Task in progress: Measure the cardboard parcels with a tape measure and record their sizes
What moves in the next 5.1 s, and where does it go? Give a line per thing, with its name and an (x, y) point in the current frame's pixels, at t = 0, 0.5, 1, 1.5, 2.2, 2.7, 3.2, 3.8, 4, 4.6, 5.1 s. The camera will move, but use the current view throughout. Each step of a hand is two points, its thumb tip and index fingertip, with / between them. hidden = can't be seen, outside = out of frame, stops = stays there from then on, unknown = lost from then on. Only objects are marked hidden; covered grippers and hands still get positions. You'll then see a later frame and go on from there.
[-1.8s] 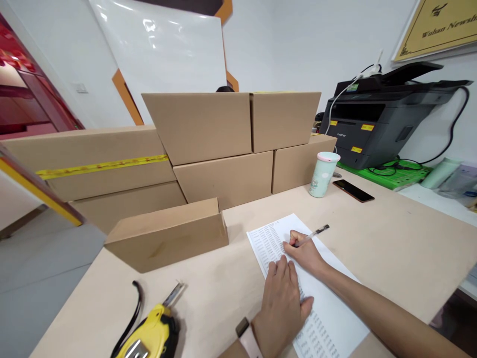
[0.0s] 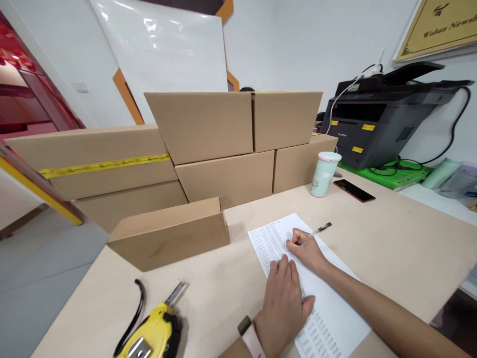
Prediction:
yellow and black tape measure: (152, 336) (152, 336) (152, 336) (152, 336) (152, 336) (152, 336) (152, 336) (159, 351) outside outside (81, 347)
small cardboard parcel with shipping label: (171, 235) (171, 235) (171, 235) (171, 235) (171, 235) (171, 235) (171, 235) (171, 235) (171, 235) (172, 285) (185, 317)
black and clear pen: (314, 233) (313, 232) (313, 233) (316, 231) (314, 232) (317, 231) (306, 258) hidden hidden hidden (296, 246)
left hand: (315, 294)/(294, 262) (314, 295)/(294, 262) (315, 295)/(294, 262) (314, 295)/(294, 262) (315, 296)/(294, 262) (314, 296)/(294, 262) (318, 303)/(294, 267) outside/(146, 320) outside/(135, 341) unknown
right hand: (289, 242)/(299, 245) (290, 243)/(299, 245) (290, 242)/(299, 245) (291, 241)/(300, 243) (291, 241)/(299, 243) (290, 240)/(300, 243) (304, 235)/(296, 234) (254, 240)/(251, 212) (197, 244)/(198, 215) (195, 288)/(179, 263) (182, 292)/(180, 278)

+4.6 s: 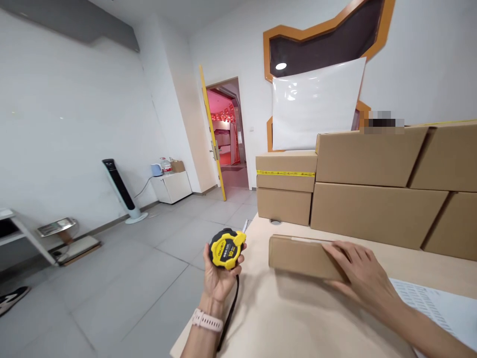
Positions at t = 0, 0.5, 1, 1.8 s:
yellow and black tape measure: (226, 249) (277, 253) (257, 252) (235, 246)
small cardboard parcel with shipping label: (309, 259) (323, 285) (321, 277) (321, 277)
left hand: (212, 241)/(236, 236) (266, 232)/(290, 252) (251, 235)/(264, 255) (231, 232)/(234, 248)
right hand: (329, 273)/(322, 245) (343, 262)/(328, 254) (374, 243)/(379, 252) (361, 261)/(367, 275)

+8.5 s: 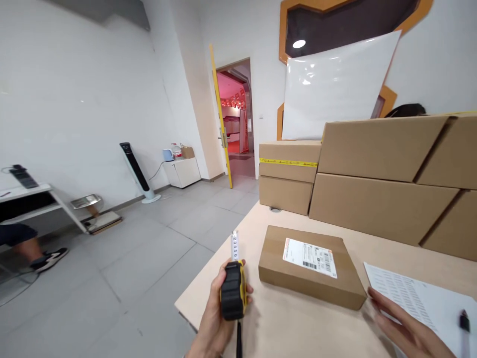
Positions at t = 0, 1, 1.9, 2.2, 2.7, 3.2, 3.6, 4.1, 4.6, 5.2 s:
yellow and black tape measure: (233, 290) (266, 268) (337, 253) (337, 261) (342, 297) (313, 288) (323, 294) (321, 290) (331, 296) (332, 296)
left hand: (230, 270)/(235, 258) (259, 236)/(285, 244) (321, 219)/(342, 233) (322, 225)/(343, 242) (313, 251)/(352, 280) (298, 257)/(341, 276) (319, 278)/(327, 265) (314, 287)/(341, 293) (333, 290)/(349, 292) (340, 295)/(338, 270)

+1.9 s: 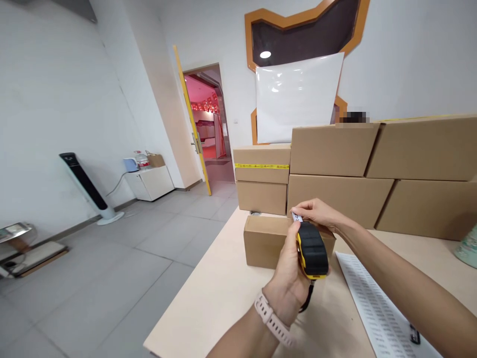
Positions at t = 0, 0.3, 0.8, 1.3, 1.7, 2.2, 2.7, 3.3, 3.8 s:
yellow and black tape measure: (312, 251) (313, 258) (319, 292) (293, 289) (303, 293) (301, 290) (310, 293) stops
left hand: (295, 220)/(314, 231) (296, 226)/(316, 239) (290, 253)/(326, 274) (276, 262)/(316, 273) (297, 278)/(305, 263) (292, 290)/(318, 289) (310, 288)/(325, 285) (316, 292)/(314, 266) (320, 298)/(315, 267)
right hand: (291, 210)/(293, 218) (290, 208)/(294, 215) (289, 215)/(294, 222) stops

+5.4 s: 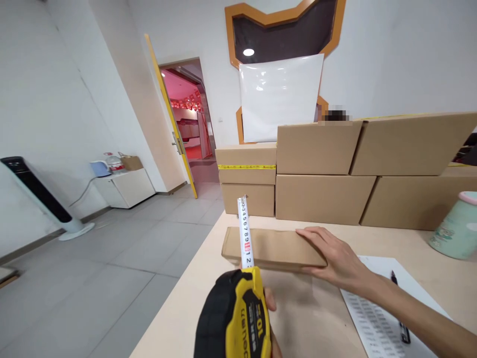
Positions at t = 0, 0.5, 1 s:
yellow and black tape measure: hidden (322, 343) outside
small cardboard parcel with shipping label: (274, 250) (272, 261) (272, 261)
right hand: (305, 262)/(295, 231) (364, 251)/(338, 236) (390, 353)/(350, 319)

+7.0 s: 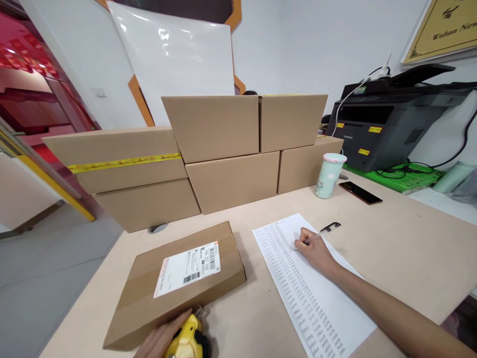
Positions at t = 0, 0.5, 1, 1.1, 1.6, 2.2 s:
black and clear pen: (321, 233) (320, 250) (306, 252) stops
right hand: (298, 242)/(307, 245) (302, 237)/(299, 238) (308, 236)/(301, 227) (309, 236)/(302, 228) (313, 234)/(306, 225) (313, 233)/(307, 225)

